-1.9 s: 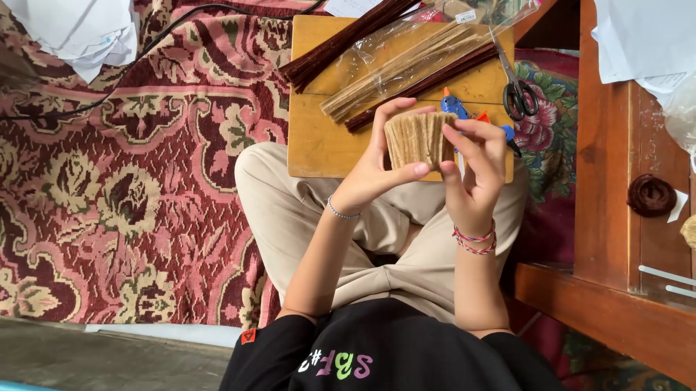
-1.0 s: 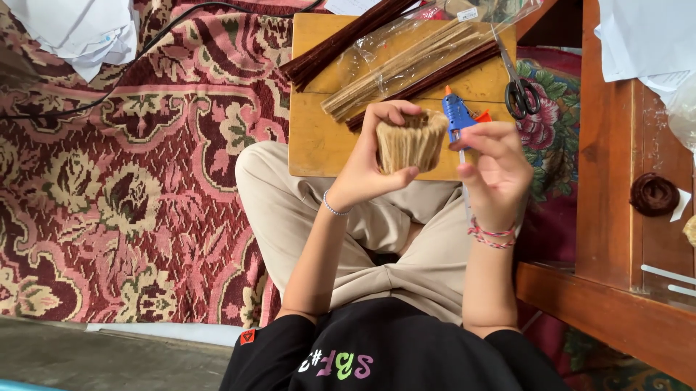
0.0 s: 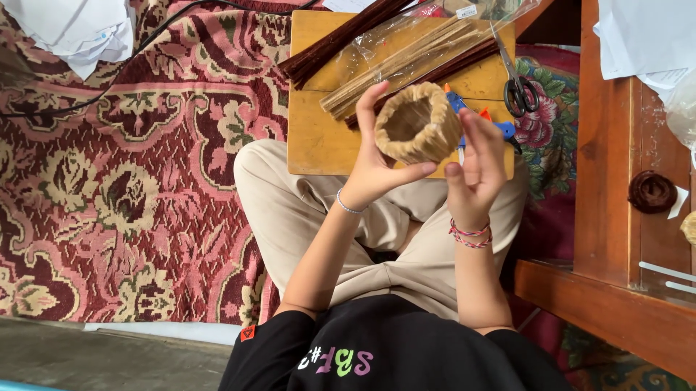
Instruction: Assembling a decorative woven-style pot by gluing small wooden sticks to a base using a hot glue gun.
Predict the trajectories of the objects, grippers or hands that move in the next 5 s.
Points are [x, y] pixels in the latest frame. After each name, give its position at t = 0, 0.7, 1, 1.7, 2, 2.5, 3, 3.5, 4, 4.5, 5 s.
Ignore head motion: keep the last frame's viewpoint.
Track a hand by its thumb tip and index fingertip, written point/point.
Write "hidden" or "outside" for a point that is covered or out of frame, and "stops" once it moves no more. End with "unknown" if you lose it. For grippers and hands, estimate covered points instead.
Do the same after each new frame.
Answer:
tan woven pipe-cleaner pot: [418, 125] [422, 136] [423, 140] [423, 140] [422, 141] [421, 142] [421, 138] [427, 143] [415, 132] [427, 138] [405, 126]
left hand: [435, 168]/[379, 82] [419, 143]/[401, 90] [419, 141]/[409, 93] [388, 116]/[418, 100] [419, 134]/[415, 97] [413, 126]/[414, 109] [382, 114]/[414, 106] [443, 183]/[433, 116] [431, 140]/[400, 85] [447, 154]/[420, 95] [386, 160]/[391, 101]
right hand: [445, 162]/[467, 112] [434, 152]/[432, 130] [445, 150]/[444, 124] [410, 191]/[461, 104] [402, 153]/[446, 108] [398, 174]/[442, 108] [404, 173]/[461, 102] [413, 175]/[491, 114] [458, 148]/[485, 103] [490, 203]/[469, 102] [403, 145]/[411, 117]

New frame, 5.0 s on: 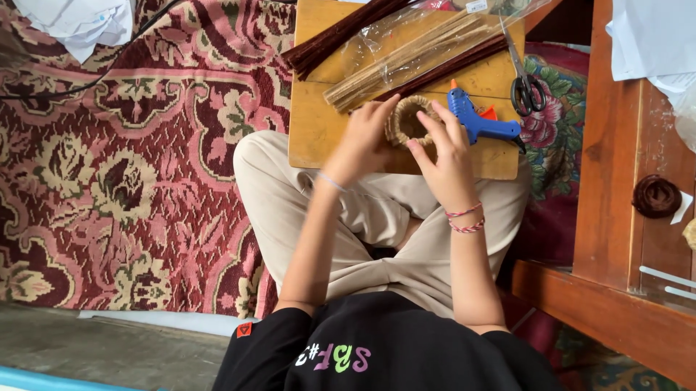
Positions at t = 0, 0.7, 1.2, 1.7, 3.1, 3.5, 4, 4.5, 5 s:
single tan pipe cleaner: hidden hidden hidden [517, 65] [367, 94] [377, 208] [457, 134] [458, 150] [504, 162]
left hand: [389, 157]/[396, 96] [354, 108]/[347, 86] [374, 109]/[382, 86] [388, 101]/[393, 89] [437, 122]/[447, 110] [437, 144]/[435, 162] [449, 140]/[455, 137] [439, 151]/[443, 144] [417, 149]/[413, 147]
right hand: [408, 142]/[417, 113] [363, 97]/[348, 80] [345, 120]/[337, 112] [551, 117]/[549, 96] [461, 123]/[465, 127] [460, 120]/[458, 125] [457, 137]/[463, 132] [471, 148]/[455, 139] [457, 154]/[438, 152]

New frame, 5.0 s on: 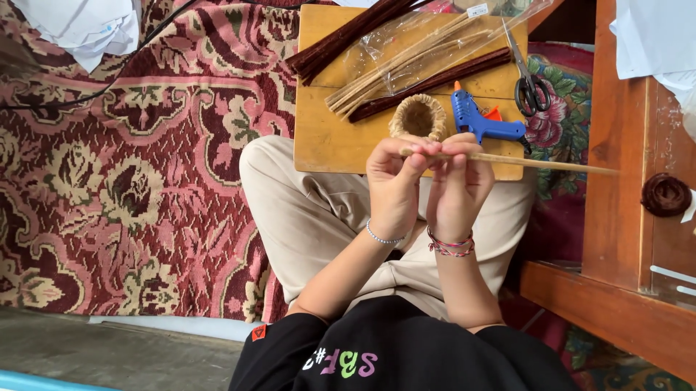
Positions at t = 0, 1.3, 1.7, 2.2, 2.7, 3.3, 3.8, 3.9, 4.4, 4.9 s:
single tan pipe cleaner: [509, 161] [573, 147] [577, 129] [581, 98] [575, 126] [582, 74] [573, 66] [543, 69] [447, 65] [386, 65]
left hand: [421, 148]/[417, 146] [438, 140]/[435, 137] [452, 151]/[455, 148] [457, 155]/[463, 151] [440, 139]/[440, 132] [455, 150]/[457, 142] [456, 154]/[457, 152] [451, 157]/[451, 154] [448, 144]/[452, 137] [447, 138]/[452, 130]
right hand: [461, 152]/[442, 151] [484, 142]/[476, 126] [497, 141]/[490, 123] [493, 135]/[489, 119] [463, 145]/[475, 126] [480, 139]/[483, 139] [471, 139]/[474, 138] [465, 141]/[468, 140] [460, 141]/[463, 139] [455, 140]/[457, 138]

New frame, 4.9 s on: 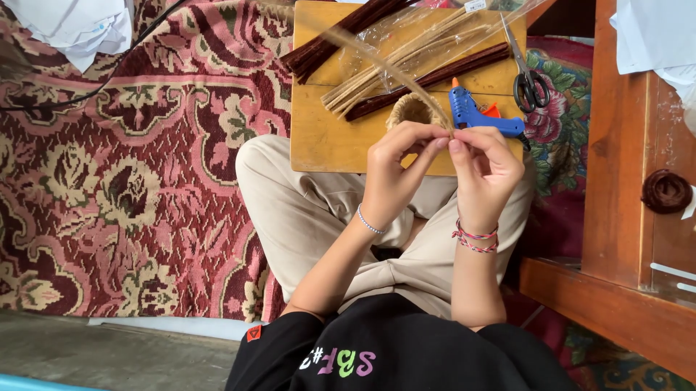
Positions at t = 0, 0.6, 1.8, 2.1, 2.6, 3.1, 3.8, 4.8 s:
single tan pipe cleaner: [381, 63] [369, 114] [355, 66] [398, 62] [436, 141] [451, 132] [441, 187] [453, 133]
left hand: [443, 137]/[448, 129] [444, 140]/[414, 126] [447, 146]/[410, 116] [450, 183]/[424, 170] [438, 149]/[439, 147] [444, 140]/[446, 137] [447, 135]/[450, 132] [445, 139]/[445, 139]
right hand: [452, 138]/[454, 136] [452, 140]/[448, 140] [451, 140]/[445, 140] [452, 142]/[450, 141] [442, 149]/[441, 148] [452, 133]/[449, 120] [458, 133]/[458, 125] [452, 135]/[453, 134]

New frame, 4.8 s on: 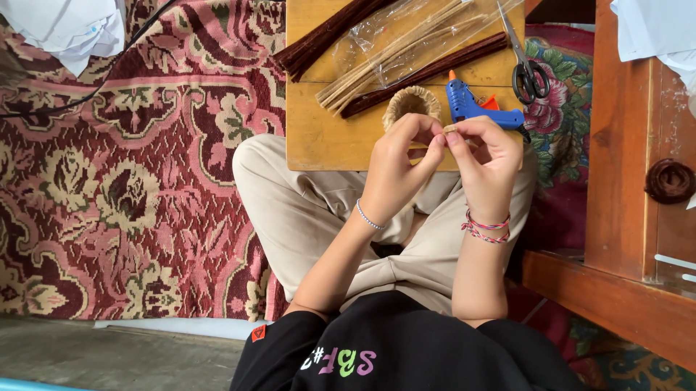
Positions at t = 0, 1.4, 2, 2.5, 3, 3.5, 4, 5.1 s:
single tan pipe cleaner: [448, 129] [436, 130] [379, 231] [387, 216] [430, 131] [431, 122] [438, 123] [443, 124]
left hand: [439, 136]/[439, 136] [430, 128]/[440, 109] [424, 122]/[423, 126] [420, 120]/[424, 128] [423, 123]/[424, 130] [429, 125]/[429, 130] [436, 128]/[435, 130] [437, 127]/[441, 126]
right hand: [447, 131]/[448, 130] [439, 118]/[433, 131] [433, 122]/[431, 131] [432, 121]/[431, 127] [431, 127]/[433, 131] [435, 129]/[431, 122] [441, 131]/[436, 126] [447, 130]/[444, 124]

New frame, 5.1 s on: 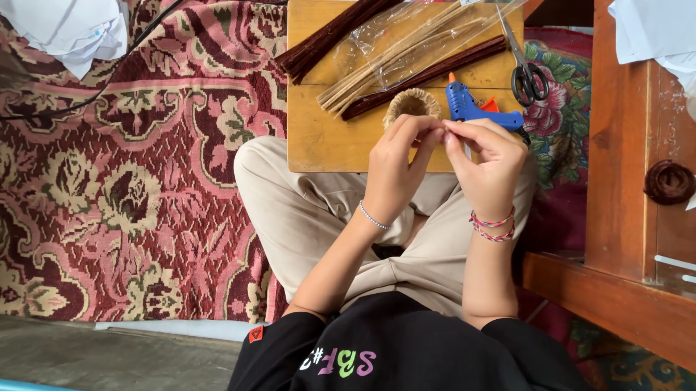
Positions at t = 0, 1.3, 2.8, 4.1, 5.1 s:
single tan pipe cleaner: [444, 125] [446, 132] [458, 150] [368, 199] [360, 183]
left hand: [438, 128]/[441, 127] [439, 134]/[441, 133] [453, 150]/[454, 152] [458, 145]/[463, 146] [458, 152]/[458, 154]
right hand: [448, 131]/[445, 124] [446, 135]/[448, 135] [458, 152]/[463, 153] [468, 142]/[464, 149] [471, 153]/[465, 156]

